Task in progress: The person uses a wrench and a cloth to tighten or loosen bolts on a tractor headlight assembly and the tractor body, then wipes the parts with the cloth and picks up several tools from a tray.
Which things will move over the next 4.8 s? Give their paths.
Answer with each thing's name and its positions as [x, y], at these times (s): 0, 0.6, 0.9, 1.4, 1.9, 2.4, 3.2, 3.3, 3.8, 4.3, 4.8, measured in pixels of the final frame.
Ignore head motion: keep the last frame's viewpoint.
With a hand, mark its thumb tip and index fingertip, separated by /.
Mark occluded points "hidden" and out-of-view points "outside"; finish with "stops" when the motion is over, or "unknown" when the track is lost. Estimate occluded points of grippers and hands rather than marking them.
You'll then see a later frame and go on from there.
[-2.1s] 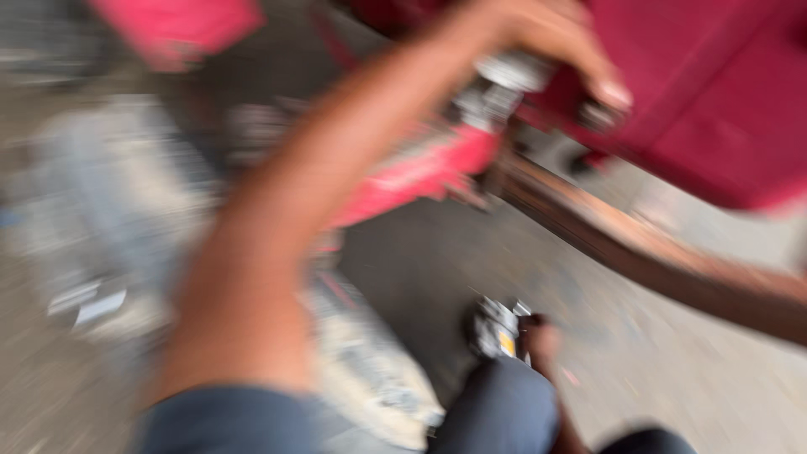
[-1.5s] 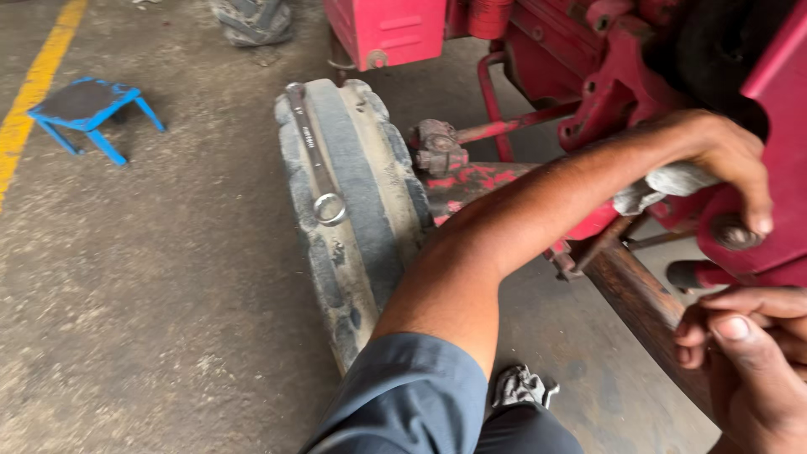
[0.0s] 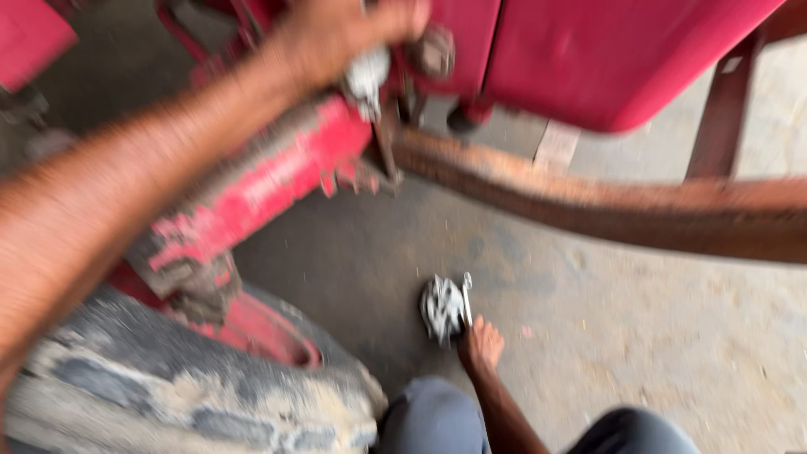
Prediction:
silver open-end wrench: [467, 300] [485, 327] [480, 343] hidden [560, 67] [498, 77] [496, 49] [498, 50] [513, 58] [510, 55] [499, 46]
ring wrench with yellow band: hidden hidden [528, 326] hidden outside outside [772, 200] [773, 193] [670, 162] [594, 166] [612, 177]
small white cloth: [366, 78] [373, 45] [303, 66] hidden [726, 200] [581, 140] [590, 122] [588, 124] [578, 178] [596, 154] [612, 118]
left hand: [413, 29]/[427, 19] outside [326, 79]/[340, 62] unknown
right hand: [470, 331]/[476, 327] [478, 340]/[487, 352] [539, 437]/[508, 404] unknown

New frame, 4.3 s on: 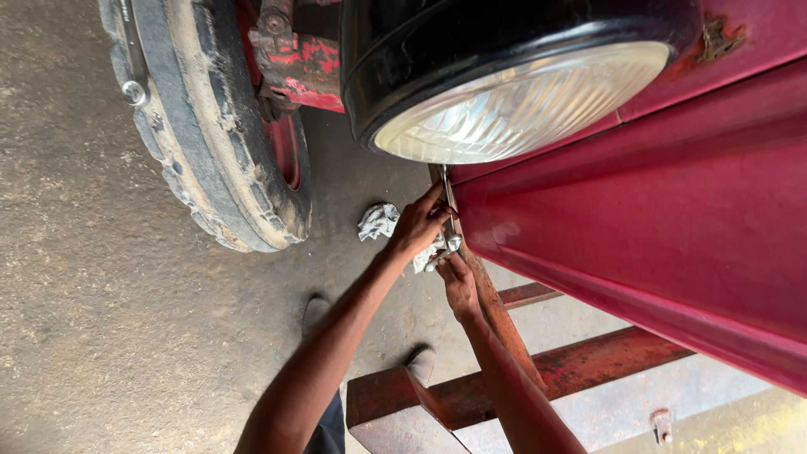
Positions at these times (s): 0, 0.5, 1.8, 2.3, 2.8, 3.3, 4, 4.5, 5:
ring wrench with yellow band: [444, 253] [453, 261] hidden hidden [454, 273] [457, 276] [462, 282] [459, 283] [479, 290]
small white cloth: [430, 253] [442, 250] hidden hidden hidden hidden hidden [447, 259] [460, 253]
left hand: [451, 209]/[446, 178] [445, 195]/[440, 175] [440, 190]/[429, 166] [441, 188]/[429, 165] [437, 185]/[420, 160] [437, 184]/[418, 157] [442, 173]/[421, 148] [446, 183]/[446, 188] [459, 183]/[450, 178]
right hand: [444, 262]/[435, 259] [431, 274]/[440, 261] [424, 273]/[423, 283] [424, 276]/[424, 295] [432, 268]/[434, 279] [427, 272]/[433, 277] [444, 288]/[452, 302] [449, 291]/[455, 320] [459, 303]/[479, 332]

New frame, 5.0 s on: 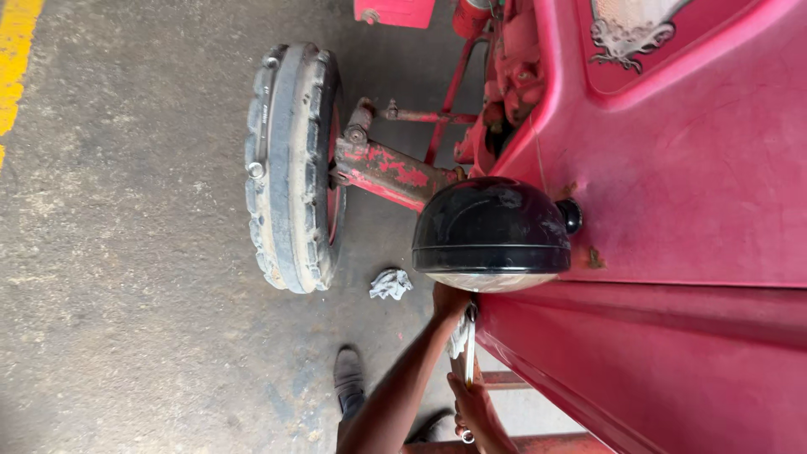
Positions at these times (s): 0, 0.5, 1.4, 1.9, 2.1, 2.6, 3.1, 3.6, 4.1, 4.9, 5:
ring wrench with yellow band: [469, 370] [480, 374] [484, 362] [502, 342] [499, 337] [504, 347] [511, 325] [501, 323] [491, 322] [441, 392] [439, 387]
left hand: [468, 280]/[462, 274] [468, 279]/[469, 273] [468, 271]/[468, 263] [469, 261]/[470, 254] [471, 256]/[473, 249] [469, 247]/[472, 242] [459, 267]/[462, 263] [451, 269]/[456, 267] [461, 237]/[467, 233] [427, 290]/[428, 276] [430, 288]/[433, 267]
right hand: [451, 377]/[463, 405] [490, 375]/[474, 396] [494, 357]/[481, 351] [502, 306]/[494, 308] [503, 296]/[503, 310] [508, 313]/[519, 324] [512, 277]/[520, 282] [513, 265]/[517, 266] [491, 290]/[490, 292] [442, 401]/[431, 400] [438, 395]/[428, 394]

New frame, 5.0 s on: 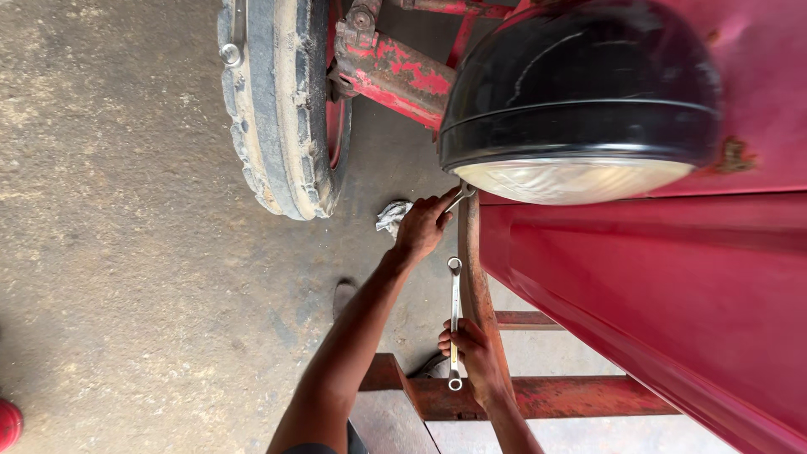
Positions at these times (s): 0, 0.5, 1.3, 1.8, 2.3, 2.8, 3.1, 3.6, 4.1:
silver open-end wrench: [451, 206] [455, 198] [460, 187] stops
ring wrench with yellow band: [455, 324] [438, 305] [438, 251] hidden hidden hidden [434, 167] [434, 155] [422, 239]
left hand: [451, 213]/[456, 187] [464, 184]/[468, 166] [449, 192]/[472, 174] [447, 194]/[469, 177] [451, 200]/[468, 180] stops
right hand: [453, 333]/[442, 331] [438, 313]/[430, 310] [433, 255]/[431, 255] [442, 201]/[445, 193] [458, 174]/[464, 161] [452, 179]/[467, 172] [467, 189]/[475, 175] [446, 169]/[454, 160] [420, 234]/[419, 219]

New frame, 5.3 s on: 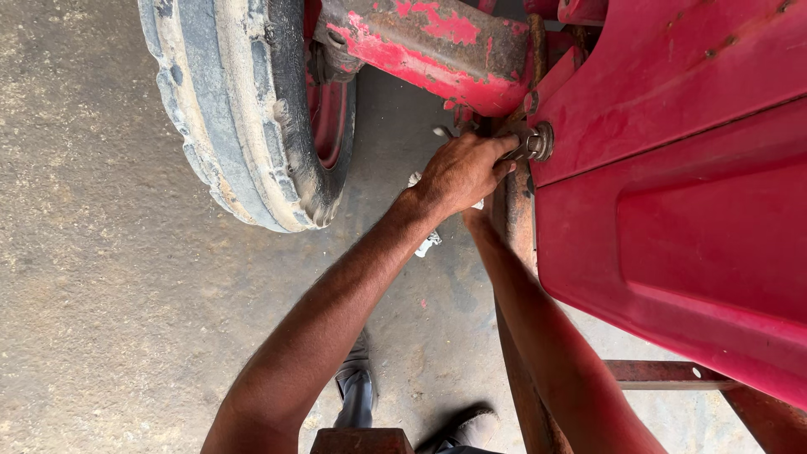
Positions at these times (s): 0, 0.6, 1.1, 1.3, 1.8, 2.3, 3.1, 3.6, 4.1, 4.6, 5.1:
silver open-end wrench: [511, 155] [511, 153] [515, 153] [514, 154] [513, 154] [521, 148] [521, 148] [514, 149] [510, 150] [521, 148] [527, 144]
ring wrench with yellow band: [456, 140] [455, 115] [452, 142] [466, 144] [463, 152] [467, 157] [461, 154] [463, 150] [460, 151] [465, 154] [468, 154]
small white cloth: [462, 203] [457, 199] [458, 202] [431, 203] [437, 199] [399, 190] [403, 179] [406, 175] [415, 177] [456, 168] [458, 171]
left hand: [513, 168]/[515, 148] [513, 165]/[518, 145] [514, 172]/[511, 152] [497, 185]/[501, 153] [489, 180]/[501, 153] [448, 172]/[466, 136] [448, 157]/[458, 138] [445, 140]/[448, 132] [455, 142]/[452, 131] [456, 140]/[455, 131] [457, 145]/[459, 129]
right hand: [512, 177]/[510, 161] [498, 157]/[481, 147] [489, 153]/[473, 143] [489, 154]/[480, 143] [484, 176]/[484, 156] [477, 174]/[483, 159] [484, 138]/[486, 169] [480, 141]/[478, 164] [478, 136]/[483, 169] [480, 142]/[486, 169] [490, 141]/[493, 169]

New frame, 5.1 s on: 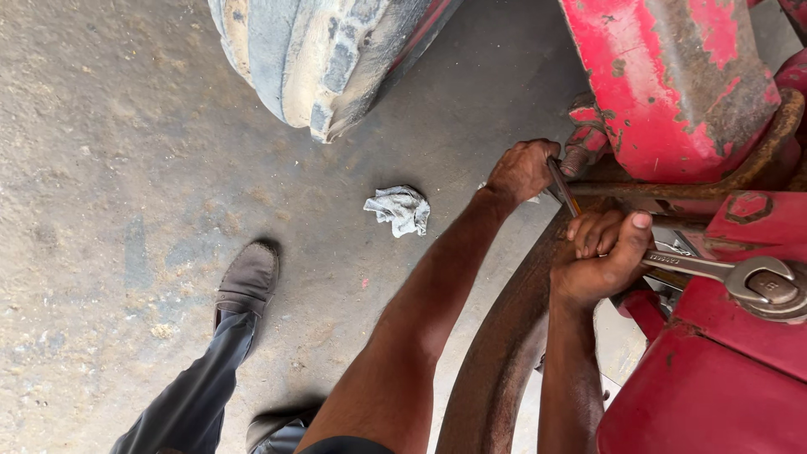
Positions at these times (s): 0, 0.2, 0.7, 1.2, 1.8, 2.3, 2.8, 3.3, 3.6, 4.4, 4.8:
silver open-end wrench: [696, 266] [694, 266] [696, 267] [695, 270] [686, 270] [690, 271] [688, 271] [678, 271] [678, 273] [603, 277] [688, 280]
ring wrench with yellow band: [567, 199] [567, 198] [566, 203] [562, 212] [560, 219] [569, 225] [577, 247] [573, 219] [568, 221] [496, 279] hidden
small white cloth: [522, 198] [529, 200] [521, 208] [504, 225] [465, 199] [464, 207] [478, 197] [478, 222] [473, 232] [398, 190] [599, 331]
left hand: [546, 171]/[559, 155] [547, 173]/[558, 153] [562, 176]/[550, 176] [555, 183]/[538, 194] [554, 190]/[544, 185] [544, 201]/[545, 177] [549, 220]/[551, 214] [553, 220]/[563, 193] [564, 218]/[558, 191] [471, 231]/[469, 225] [742, 342]/[793, 290]
right hand: [649, 224]/[611, 253] [648, 221]/[612, 252] [650, 220]/[616, 255] [646, 224]/[614, 261] [643, 235]/[609, 268] [664, 237]/[614, 247] [653, 248]/[608, 245] [629, 231]/[596, 260] [637, 234]/[599, 266] [566, 258]/[534, 299] [575, 251]/[569, 242]

